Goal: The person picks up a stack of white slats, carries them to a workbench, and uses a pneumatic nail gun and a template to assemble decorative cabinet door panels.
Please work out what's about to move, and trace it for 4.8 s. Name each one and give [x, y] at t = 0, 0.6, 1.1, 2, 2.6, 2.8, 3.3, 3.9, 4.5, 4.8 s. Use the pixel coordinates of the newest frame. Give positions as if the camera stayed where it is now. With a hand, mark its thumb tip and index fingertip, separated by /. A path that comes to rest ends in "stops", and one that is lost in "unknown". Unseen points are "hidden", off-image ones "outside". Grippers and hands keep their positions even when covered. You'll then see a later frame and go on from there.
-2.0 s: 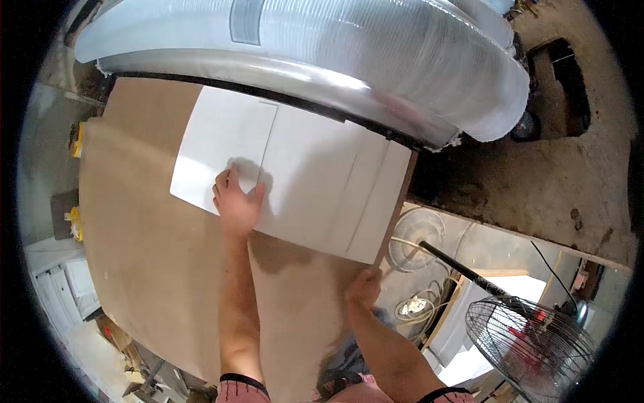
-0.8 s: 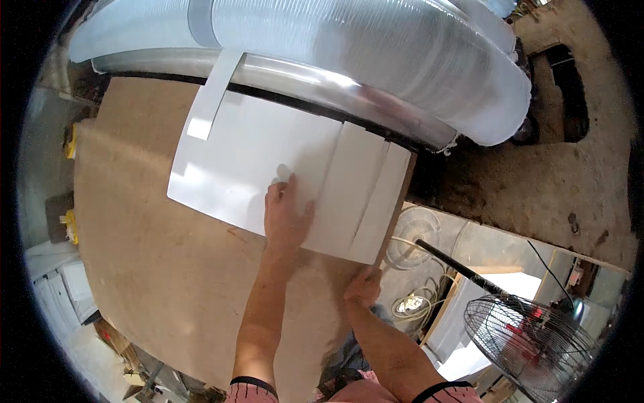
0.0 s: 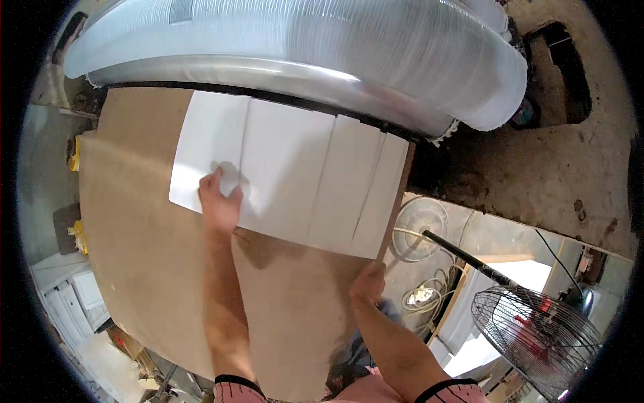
white slat: [231, 153] [291, 170] stops
white slat: hidden hidden [238, 81] [243, 165] [270, 165] stops
white slat: hidden hidden hidden hidden [220, 63] [220, 63] [220, 63] [218, 154] [243, 159] [245, 160]
left hand: [237, 189]/[220, 167] [286, 207]/[273, 180] [282, 204]/[269, 183] [242, 188]/[223, 169] [269, 181]/[253, 163] [270, 180]/[254, 163] [262, 187]/[258, 173] [223, 185]/[204, 168] [242, 190]/[228, 172] [244, 189]/[229, 171]

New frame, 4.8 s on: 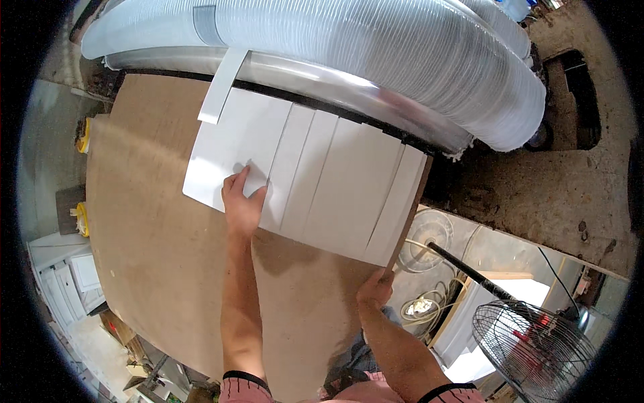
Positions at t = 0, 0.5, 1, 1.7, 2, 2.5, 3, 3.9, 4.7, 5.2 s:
white slat: [222, 86] [223, 107] [224, 147] [241, 154] [242, 152] [240, 152] [240, 152] hidden hidden hidden
white slat: hidden hidden hidden [236, 59] [236, 59] [222, 108] [215, 142] [226, 150] [231, 149] [231, 149]
white slat: hidden hidden hidden hidden hidden hidden hidden [224, 76] [210, 137] [213, 140]
left hand: [261, 188]/[247, 169] [242, 173]/[229, 154] [223, 170]/[213, 156] [240, 182]/[228, 163] [236, 175]/[229, 158] [223, 152]/[202, 130] [215, 176]/[198, 160] [221, 180]/[210, 160] [210, 168]/[198, 150] [209, 148]/[196, 146]

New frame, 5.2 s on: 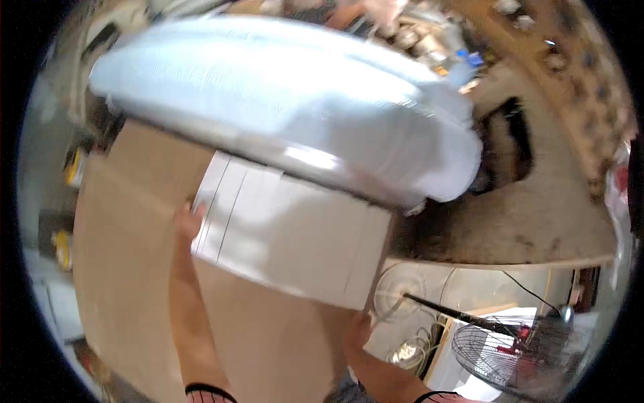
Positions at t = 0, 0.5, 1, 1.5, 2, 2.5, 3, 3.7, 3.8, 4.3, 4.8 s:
stack of white slats: [290, 232] [291, 225] [320, 304] [319, 380] outside outside outside hidden hidden hidden hidden
left hand: [203, 207]/[190, 204] [212, 205]/[205, 200] [241, 261]/[237, 251] outside outside outside unknown
right hand: [361, 312]/[363, 310] [364, 247]/[362, 248] [393, 311]/[388, 305] [395, 350]/[380, 347] outside outside unknown

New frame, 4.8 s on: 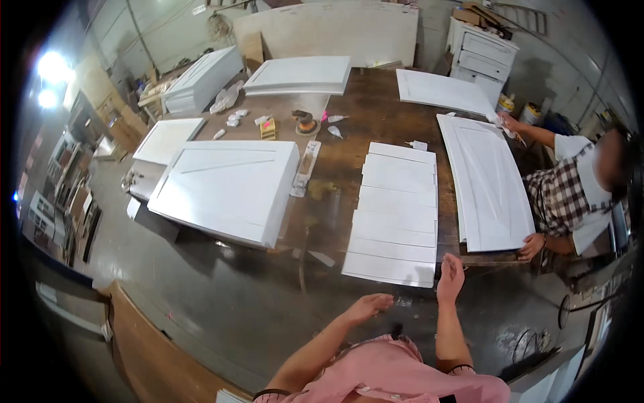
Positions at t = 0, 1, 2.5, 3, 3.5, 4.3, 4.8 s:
white cabinet door panel: [226, 186] [213, 182] [179, 178] [229, 144] [222, 192] [227, 194] [221, 195]
clear template with wooden handle: [306, 167] [306, 167] [306, 167] [306, 167] [306, 167] [339, 150] [254, 218]
left hand: [381, 291]/[388, 294] [182, 265]/[183, 260] [121, 181]/[127, 186] [157, 154]/[166, 151] [157, 165]/[159, 165] [223, 214]/[226, 198] unknown
right hand: [445, 262]/[446, 256] [263, 189]/[270, 183] [271, 214]/[285, 214] [303, 157]/[313, 156] [285, 193]/[300, 193] [338, 142]/[353, 141] [243, 223]/[255, 204]

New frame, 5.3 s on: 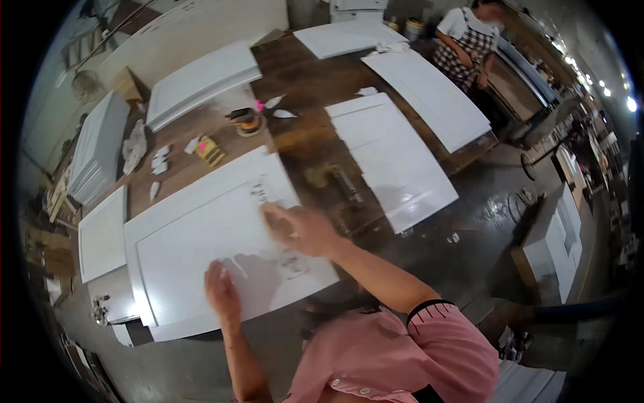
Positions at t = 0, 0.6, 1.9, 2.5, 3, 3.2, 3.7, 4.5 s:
white slat: hidden [426, 210] [430, 240] [244, 273] [252, 246] [257, 241] [263, 237] [256, 239]
left hand: [226, 274]/[222, 263] [391, 226]/[381, 223] [358, 258]/[378, 259] [256, 288]/[257, 267] [268, 254]/[249, 245] [273, 241]/[251, 236] [270, 236]/[250, 231] [274, 241]/[263, 223]
right hand: [280, 236]/[274, 209] [449, 198]/[450, 196] [478, 193]/[464, 181] [273, 220]/[270, 197] [271, 216]/[264, 200] stops

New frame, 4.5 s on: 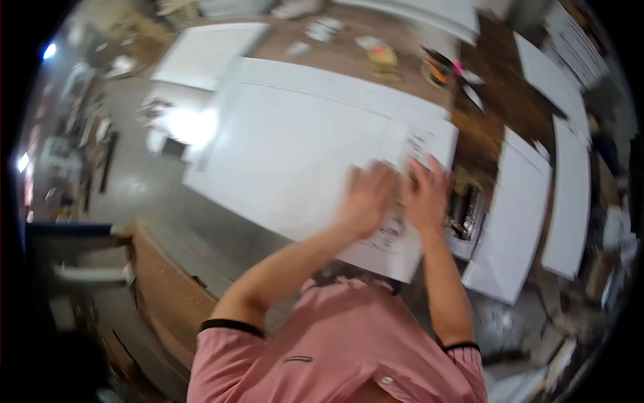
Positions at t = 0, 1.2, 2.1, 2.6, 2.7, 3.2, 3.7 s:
yellow pneumatic nail gun: [462, 207] [469, 209] [463, 142] [442, 141] [440, 139] [442, 143] [452, 187]
left hand: [387, 199]/[392, 175] [386, 181]/[390, 125] [385, 181]/[392, 130] [387, 183]/[396, 130] [386, 183]/[395, 130] [387, 183]/[394, 131] [383, 182]/[386, 134]
right hand: [407, 179]/[412, 160] [448, 198]/[460, 181] [451, 142]/[459, 106] [422, 133]/[429, 138] [417, 130]/[425, 138] [425, 136]/[425, 121] [441, 189]/[452, 153]

